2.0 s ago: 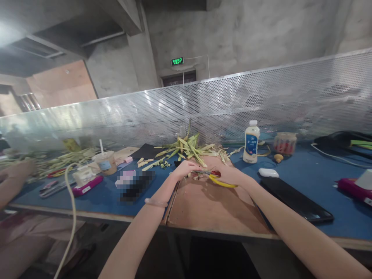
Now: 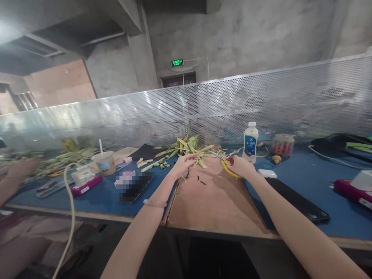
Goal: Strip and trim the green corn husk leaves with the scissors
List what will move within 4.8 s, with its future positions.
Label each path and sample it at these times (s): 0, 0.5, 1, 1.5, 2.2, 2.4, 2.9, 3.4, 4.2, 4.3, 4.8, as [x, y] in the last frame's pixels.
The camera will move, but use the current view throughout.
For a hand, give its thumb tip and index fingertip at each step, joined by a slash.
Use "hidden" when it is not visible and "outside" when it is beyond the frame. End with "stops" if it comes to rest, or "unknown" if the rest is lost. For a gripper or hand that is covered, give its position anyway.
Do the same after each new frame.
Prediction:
scissors with yellow and red handles: [228, 166] [239, 170] stops
small woven green husk piece: [190, 165] [189, 163] [204, 164] [203, 168] [204, 162] [204, 162] [199, 159] [205, 168] [203, 170] [202, 171] [204, 174]
left hand: [196, 162]/[199, 156] [195, 159]/[195, 150] [205, 162]/[207, 156] [205, 163]/[203, 164] [204, 161]/[205, 160] [205, 162]/[206, 158] [197, 155]/[199, 156] [205, 161]/[207, 162] [206, 164]/[209, 162] [206, 164]/[209, 163] [207, 166]/[208, 166]
right hand: [225, 165]/[232, 163] [220, 163]/[221, 166] [208, 162]/[206, 163] [206, 167]/[204, 167] [212, 158]/[213, 158] [213, 158]/[214, 158] [216, 153]/[211, 154] [206, 163]/[204, 161] [206, 166]/[204, 164] [206, 166]/[204, 164] [205, 170]/[203, 169]

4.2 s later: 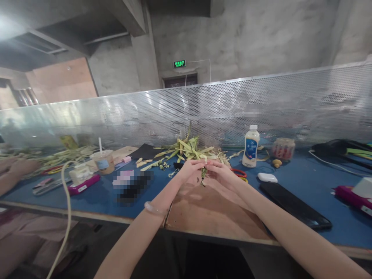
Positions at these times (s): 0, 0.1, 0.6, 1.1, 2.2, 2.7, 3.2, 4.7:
scissors with yellow and red handles: [239, 174] [239, 174] [239, 174] [239, 174] [239, 174] [239, 174] [226, 178] hidden
small woven green husk piece: [203, 172] [203, 173] [205, 176] [203, 171] [207, 170] [207, 169] [202, 167] [188, 164]
left hand: [207, 165]/[209, 164] [206, 166]/[209, 165] [208, 168]/[208, 168] [205, 163]/[206, 163] [206, 168]/[209, 160] [209, 170]/[211, 163] [204, 164]/[203, 161] [192, 156]/[191, 158]
right hand: [207, 168]/[205, 166] [207, 168]/[205, 166] [206, 172]/[204, 170] [206, 171]/[202, 169] [210, 168]/[207, 165] [210, 167]/[206, 164] [220, 168]/[221, 167] unknown

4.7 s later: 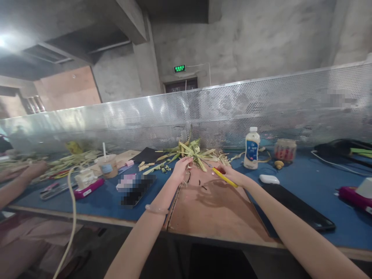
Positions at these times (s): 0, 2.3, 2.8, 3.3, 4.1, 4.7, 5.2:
scissors with yellow and red handles: hidden [218, 181] [216, 173] [215, 174] stops
small woven green husk piece: [189, 167] [194, 174] [192, 167] stops
left hand: [193, 159]/[192, 161] [200, 170]/[199, 173] [195, 159]/[196, 161] stops

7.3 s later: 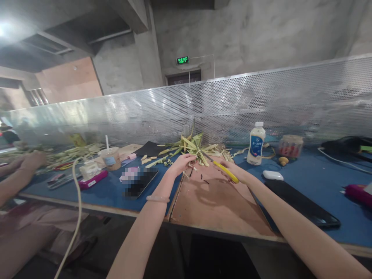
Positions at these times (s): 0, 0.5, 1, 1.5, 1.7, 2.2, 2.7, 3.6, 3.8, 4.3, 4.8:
scissors with yellow and red handles: [221, 168] [220, 168] [219, 169] [218, 169] [218, 168] [226, 174] stops
small woven green husk piece: [192, 164] [192, 162] [188, 160] [189, 164] [189, 165] [191, 164] [205, 164] [208, 161] stops
left hand: [197, 158]/[197, 159] [196, 155]/[195, 155] [189, 149]/[188, 149] [191, 150]/[190, 148] [191, 150]/[189, 149] [195, 154]/[193, 154] [205, 161]/[206, 161] [207, 159]/[206, 161] [207, 158]/[206, 159] stops

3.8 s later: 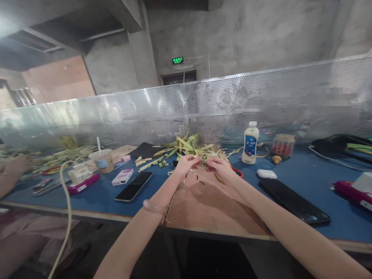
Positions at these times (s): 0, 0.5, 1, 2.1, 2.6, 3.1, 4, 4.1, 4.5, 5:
scissors with yellow and red handles: [223, 176] [223, 176] [223, 176] [223, 176] [223, 176] [223, 176] [222, 174] [222, 173] [216, 159] [212, 167]
small woven green husk piece: [203, 162] [204, 162] [204, 162] [202, 163] [202, 162] [202, 163] [195, 162] [194, 162] [187, 159] [187, 159]
left hand: [202, 159]/[201, 160] [201, 158]/[200, 159] [200, 157]/[199, 159] [202, 160]/[200, 156] [201, 159]/[198, 157] [201, 160]/[200, 158] [198, 158]/[197, 158] [197, 157]/[196, 156] [185, 151]/[185, 150] [182, 151]/[182, 150]
right hand: [206, 162]/[205, 164] [208, 161]/[207, 163] [209, 161]/[208, 163] [209, 160]/[209, 160] [210, 159]/[211, 165] [209, 161]/[211, 167] [221, 175]/[225, 172] [221, 175]/[227, 172] [215, 163]/[221, 163] [208, 167]/[211, 162]

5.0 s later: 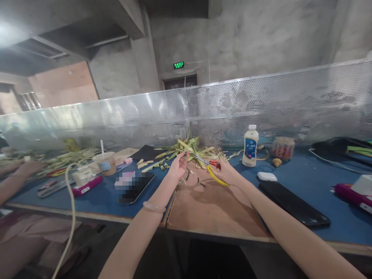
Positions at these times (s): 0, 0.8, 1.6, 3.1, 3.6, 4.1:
left hand: [183, 154]/[183, 152] [192, 155]/[190, 155] [192, 155]/[188, 155] [192, 154]/[189, 153] [190, 154]/[187, 153] [192, 154]/[191, 154]
right hand: [209, 169]/[212, 164] [207, 168]/[213, 172] [205, 170]/[208, 174] [207, 174]/[211, 177] unknown

